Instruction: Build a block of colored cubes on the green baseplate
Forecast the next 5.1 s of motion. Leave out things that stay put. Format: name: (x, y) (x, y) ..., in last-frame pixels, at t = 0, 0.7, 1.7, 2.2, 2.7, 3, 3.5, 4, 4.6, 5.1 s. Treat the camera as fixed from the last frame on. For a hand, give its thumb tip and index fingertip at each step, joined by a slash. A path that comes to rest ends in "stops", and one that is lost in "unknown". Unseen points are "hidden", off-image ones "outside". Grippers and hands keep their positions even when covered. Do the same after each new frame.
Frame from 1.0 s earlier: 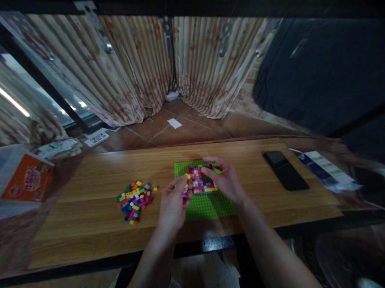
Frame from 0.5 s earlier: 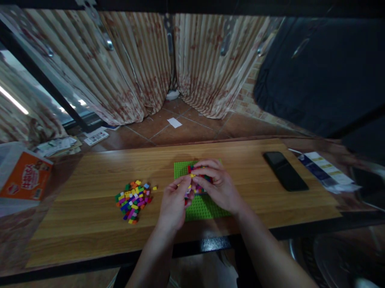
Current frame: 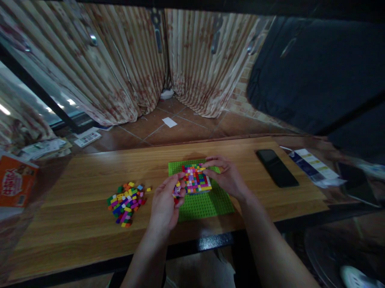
yellow cube: hidden hidden (175, 185) (178, 187) (193, 166) hidden hidden hidden hidden hidden
left hand: (182, 175)/(185, 175) (182, 176)/(182, 175) (175, 174)/(181, 173) (178, 174)/(180, 182) (174, 174)/(181, 177) (176, 177)/(180, 174) (177, 177)/(180, 175) (177, 177)/(180, 175) (177, 177)/(181, 175) (181, 178)/(184, 170)
right hand: (203, 170)/(201, 167) (201, 166)/(201, 160) (201, 165)/(198, 162) (183, 188)/(174, 184) (196, 169)/(193, 168) (213, 162)/(212, 162) (206, 169)/(202, 170) (206, 167)/(205, 164) (201, 165)/(200, 165) (206, 165)/(201, 167)

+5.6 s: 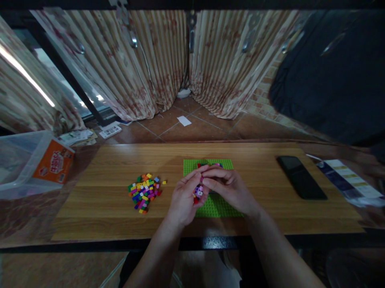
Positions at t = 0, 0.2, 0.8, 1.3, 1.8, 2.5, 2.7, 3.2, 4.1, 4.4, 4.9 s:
handful of small colored cubes: (198, 193) (198, 192) (192, 190) hidden hidden (190, 188) (189, 189) (187, 188) (187, 190) (183, 186) (185, 185)
lilac cube: hidden hidden hidden hidden hidden hidden (190, 187) (190, 186) (195, 173) (197, 173) (203, 174)
left hand: (203, 172)/(208, 167) (204, 172)/(207, 168) (195, 170)/(197, 172) (196, 173)/(203, 174) (197, 175)/(204, 181) (192, 169)/(197, 171) (186, 166)/(195, 171) (186, 167)/(192, 176) (192, 171)/(194, 178) (196, 172)/(195, 178) (199, 173)/(200, 178)
right hand: (202, 180)/(197, 181) (199, 179)/(196, 180) (203, 174)/(200, 176) (202, 171)/(200, 174) (201, 173)/(197, 174) (205, 172)/(200, 170) (195, 184)/(192, 178) (189, 188)/(185, 186) (198, 176)/(194, 170) (200, 176)/(198, 168) (204, 174)/(202, 169)

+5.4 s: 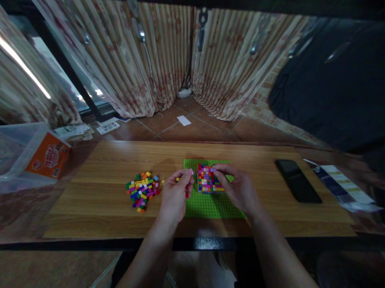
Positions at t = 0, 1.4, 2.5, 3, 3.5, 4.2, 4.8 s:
handful of small colored cubes: (182, 184) (184, 184) (192, 192) (187, 184) (187, 183) (182, 180) (181, 179)
lilac cube: (212, 170) (203, 172) hidden hidden hidden hidden hidden
lilac cube: (192, 172) (195, 174) (203, 174) (201, 175) (200, 175) (213, 170) (208, 172)
red cube: hidden hidden (190, 199) (197, 201) (203, 204) stops
left hand: (195, 170)/(193, 177) (200, 172)/(195, 179) (202, 173)/(199, 182) (201, 172)/(200, 182) (201, 175)/(202, 179) (198, 171)/(195, 177) (197, 170)/(193, 176)
right hand: (214, 173)/(209, 171) (204, 171)/(205, 169) (203, 180)/(198, 173) (202, 180)/(198, 173) (201, 179)/(200, 175) (216, 171)/(214, 171) (211, 172)/(208, 171)

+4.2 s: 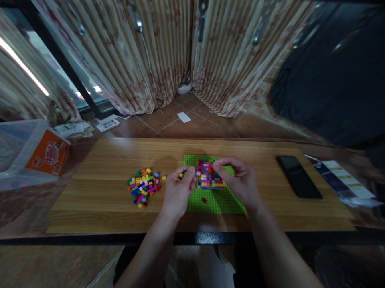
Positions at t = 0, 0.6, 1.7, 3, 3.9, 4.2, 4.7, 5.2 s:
red cube: (205, 200) (205, 200) (205, 200) (217, 171) hidden hidden hidden hidden
pale pink cube: hidden hidden hidden (193, 172) (194, 172) (197, 173) (199, 173) (202, 175)
left hand: (198, 167)/(195, 173) (197, 166)/(194, 172) (199, 167)/(194, 173) (195, 166)/(190, 171) (195, 166)/(191, 171) (198, 165)/(194, 172) (199, 167)/(196, 173) (204, 169)/(202, 178)
right hand: (216, 167)/(214, 167) (211, 168)/(208, 167) (209, 166)/(209, 164) (219, 173)/(217, 173) (208, 169)/(211, 164) (207, 168)/(210, 164) (213, 169)/(210, 165) (203, 178)/(200, 176)

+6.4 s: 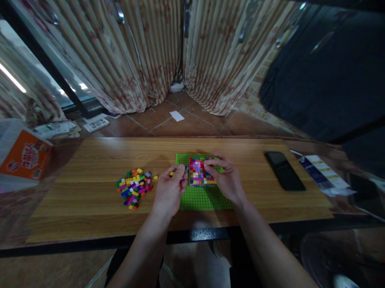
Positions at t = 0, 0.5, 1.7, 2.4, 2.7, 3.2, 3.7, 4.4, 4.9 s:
handful of small colored cubes: (173, 174) (172, 174) (182, 177) (176, 174) stops
dark green cube: (186, 169) (186, 169) hidden (208, 166) (207, 165) (206, 165) (206, 165) hidden hidden
left hand: (190, 164)/(184, 172) (190, 164)/(184, 172) (198, 169)/(195, 178) (193, 166)/(189, 173) stops
right hand: (205, 166)/(205, 164) (203, 166)/(205, 161) (198, 174)/(190, 171) (209, 168)/(206, 167) (209, 167)/(206, 165) (209, 166)/(204, 167) (209, 167)/(204, 168) (207, 160)/(207, 157) (207, 161)/(207, 156)

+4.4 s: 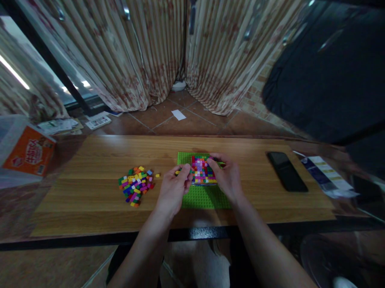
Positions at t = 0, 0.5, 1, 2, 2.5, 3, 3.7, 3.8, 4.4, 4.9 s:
handful of small colored cubes: (177, 173) (179, 173) (181, 173) (177, 172) (177, 172) (181, 177) (186, 184) (186, 184) (185, 184) (186, 188)
left hand: (194, 163)/(190, 171) (196, 165)/(191, 172) (198, 166)/(195, 171) (195, 164)/(192, 168) (196, 164)/(192, 167) (196, 164)/(193, 168) (181, 157)/(189, 172) (181, 157)/(190, 173) (183, 157)/(190, 172) (187, 159)/(191, 175)
right hand: (209, 159)/(209, 156) (209, 160)/(209, 155) (196, 174)/(194, 170) (213, 166)/(210, 164) (210, 166)/(212, 159) (210, 166)/(211, 159) (190, 178)/(184, 169) (190, 178)/(184, 173) (191, 179)/(184, 176) (188, 182)/(182, 178)

